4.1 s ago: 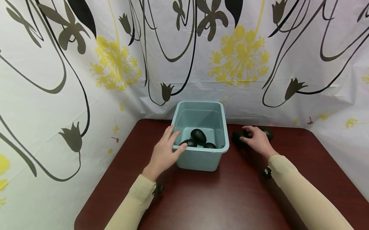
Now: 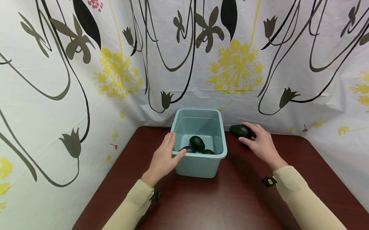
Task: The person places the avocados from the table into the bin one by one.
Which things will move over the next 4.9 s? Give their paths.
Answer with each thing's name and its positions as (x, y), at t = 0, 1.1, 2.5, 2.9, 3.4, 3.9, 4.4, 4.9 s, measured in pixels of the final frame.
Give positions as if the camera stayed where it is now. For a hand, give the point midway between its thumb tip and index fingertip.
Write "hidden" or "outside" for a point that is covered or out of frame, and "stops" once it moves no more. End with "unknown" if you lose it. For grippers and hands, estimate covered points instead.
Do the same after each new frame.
dark green avocado: (240, 131) (235, 125) (220, 123) (216, 124) (210, 126) (208, 127) (210, 126) (194, 144)
right hand: (244, 130) (239, 125) (226, 125) (222, 126) (218, 128) (215, 129) stops

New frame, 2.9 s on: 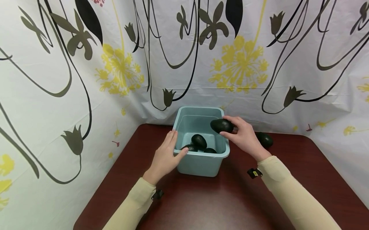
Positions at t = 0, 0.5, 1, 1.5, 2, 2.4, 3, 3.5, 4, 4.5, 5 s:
dark green avocado: (222, 126) (216, 127) (214, 129) (216, 127) (198, 147) stops
right hand: (225, 125) (221, 127) (218, 128) (218, 128) (218, 129) (218, 130) (223, 128) (233, 124) (243, 125) (251, 129) (252, 135)

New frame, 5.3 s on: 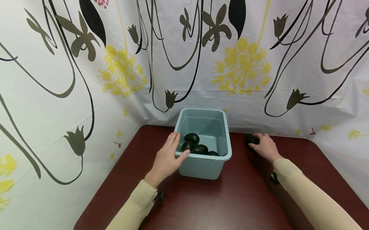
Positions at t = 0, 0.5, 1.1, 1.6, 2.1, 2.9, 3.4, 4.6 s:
dark green avocado: (253, 141) (252, 141) (249, 143) (249, 145) (250, 146) (251, 143) (249, 137) (246, 125)
right hand: (255, 140) (255, 141) (252, 143) (252, 144) (252, 144) (252, 142) (252, 136) (249, 125)

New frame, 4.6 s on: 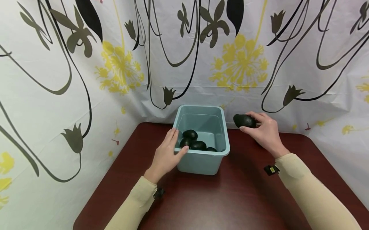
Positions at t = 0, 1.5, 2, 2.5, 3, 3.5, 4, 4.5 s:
dark green avocado: (245, 121) (227, 116) (223, 120) (219, 120) (218, 120) (214, 124) (205, 136) (205, 136)
right hand: (247, 121) (230, 117) (226, 120) (222, 120) (221, 121) (220, 122) (221, 123) (226, 122)

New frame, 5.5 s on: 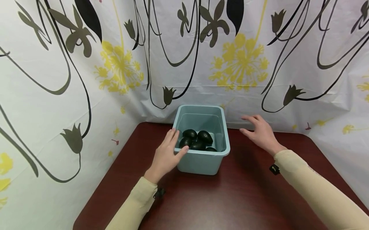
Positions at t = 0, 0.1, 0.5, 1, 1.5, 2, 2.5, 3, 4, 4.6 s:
dark green avocado: (263, 139) (263, 139) (263, 139) (263, 139) (263, 139) (262, 138) (261, 138) (260, 138) (259, 143) (253, 141)
right hand: (244, 124) (246, 125) (255, 129) (265, 133) (268, 136) (267, 137) (266, 138) (264, 139) (262, 142) (257, 142)

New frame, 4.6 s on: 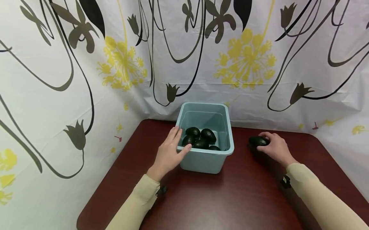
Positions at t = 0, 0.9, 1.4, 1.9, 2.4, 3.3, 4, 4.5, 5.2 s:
dark green avocado: (259, 142) (252, 135) (248, 131) (245, 126) (239, 123) (233, 122) (223, 121) (222, 121) (214, 136)
right hand: (262, 141) (255, 135) (250, 131) (248, 125) (242, 122) (236, 120) (226, 120) stops

